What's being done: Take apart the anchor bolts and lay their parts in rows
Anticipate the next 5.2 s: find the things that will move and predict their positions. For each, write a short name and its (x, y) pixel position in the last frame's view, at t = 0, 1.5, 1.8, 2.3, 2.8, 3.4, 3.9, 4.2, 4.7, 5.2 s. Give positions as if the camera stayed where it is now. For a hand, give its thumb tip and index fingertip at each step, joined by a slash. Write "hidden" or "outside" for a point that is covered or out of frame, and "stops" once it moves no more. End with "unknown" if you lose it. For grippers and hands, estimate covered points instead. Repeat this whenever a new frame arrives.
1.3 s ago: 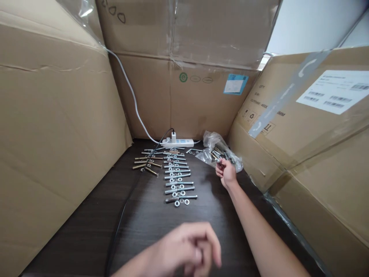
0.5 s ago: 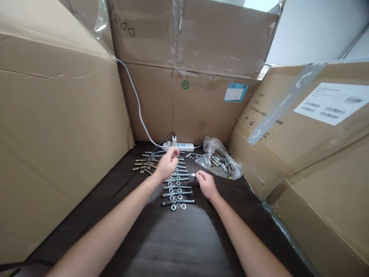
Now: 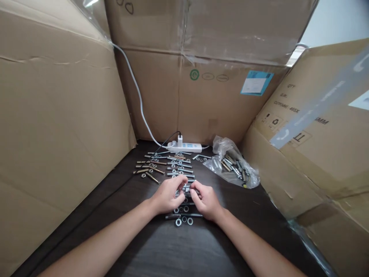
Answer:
dark anchor bolt: (191, 189) (190, 196) (190, 197) (194, 191) stops
left hand: (182, 192)/(187, 188) (181, 192)/(181, 184) (183, 193)/(183, 185) (187, 193)/(188, 190) (187, 193)/(190, 193) (185, 189)/(188, 190) (185, 189)/(185, 195) (183, 187)/(187, 189) (184, 186)/(187, 190) (185, 187)/(183, 195)
right hand: (191, 191)/(190, 193) (189, 200)/(187, 195) (190, 200)/(188, 196) (192, 195)/(192, 192) stops

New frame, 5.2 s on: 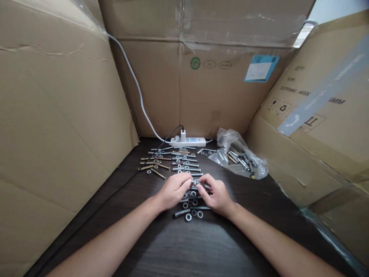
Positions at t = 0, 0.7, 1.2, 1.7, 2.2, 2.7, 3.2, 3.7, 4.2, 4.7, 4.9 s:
left hand: (192, 180)/(190, 188) (192, 180)/(194, 181) (191, 180)/(193, 186) (192, 182)/(195, 184) (192, 182)/(196, 185) (192, 183)/(197, 186) (192, 182)/(194, 186) (192, 182)/(196, 185) (192, 182)/(198, 182) (192, 181)/(196, 182) (192, 182)/(196, 184)

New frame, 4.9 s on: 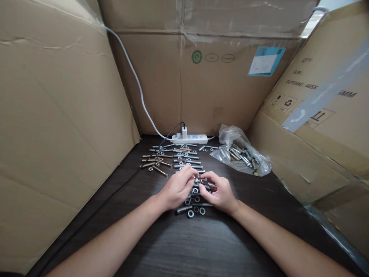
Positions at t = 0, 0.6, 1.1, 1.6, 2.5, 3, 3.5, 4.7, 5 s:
dark anchor bolt: (204, 182) (204, 182) (204, 183) (204, 183) (203, 183) (205, 185) (200, 179) (172, 180) (145, 182)
left hand: (194, 179)/(198, 181) (194, 179)/(198, 182) (194, 179)/(197, 181) (197, 181)/(196, 187) (197, 173)/(197, 186) (203, 178)/(196, 183) (197, 174)/(195, 181) (170, 177)/(168, 182) (142, 184)/(142, 185)
right hand: (201, 187)/(200, 181) (201, 187)/(200, 181) (201, 187)/(200, 181) (200, 187)/(199, 181) (200, 186)/(195, 176) (200, 186)/(196, 180) (203, 183)/(199, 178) (203, 184)/(200, 179) (181, 197)/(176, 195)

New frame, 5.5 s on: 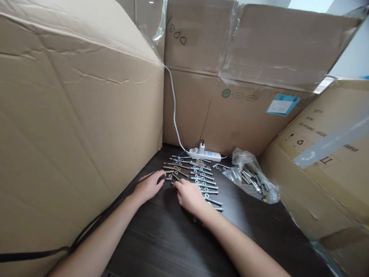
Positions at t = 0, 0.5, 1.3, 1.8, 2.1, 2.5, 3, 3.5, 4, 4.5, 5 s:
silver anchor bolt: hidden hidden hidden hidden hidden hidden hidden (257, 182) (212, 191) (211, 193) (213, 195)
left hand: (163, 180)/(166, 178) (163, 177)/(165, 176) (167, 191)/(171, 192) (166, 189)/(170, 184) (181, 184)/(182, 188) (190, 173)/(191, 177) (193, 179)/(194, 185) (194, 181)/(196, 185) (203, 193)/(210, 188) (204, 195)/(209, 192) (205, 195)/(209, 192)
right hand: (179, 191)/(174, 188) (179, 182)/(178, 181) (235, 192)/(238, 196) (267, 188)/(267, 191) (267, 191)/(264, 191) (258, 187)/(257, 185) (238, 178)/(240, 178) (252, 179)/(253, 180) (216, 194)/(214, 193) (217, 196)/(213, 198) (218, 195)/(217, 201)

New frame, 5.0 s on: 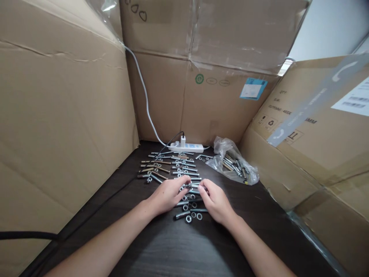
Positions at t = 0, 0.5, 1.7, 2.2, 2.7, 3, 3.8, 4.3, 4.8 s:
silver anchor bolt: (195, 189) (195, 188) (196, 190) (199, 192) (200, 192) stops
left hand: (187, 190)/(191, 186) (190, 192)/(195, 187) (188, 186)/(187, 192) (189, 188)/(191, 192) (189, 189)/(193, 192) (190, 189)/(192, 189) (190, 190)/(194, 193) (190, 191)/(194, 192) (190, 190)/(194, 191)
right hand: (200, 187)/(200, 193) (195, 190)/(198, 200) (194, 191)/(201, 200) (195, 193)/(203, 201) (195, 194)/(205, 202) stops

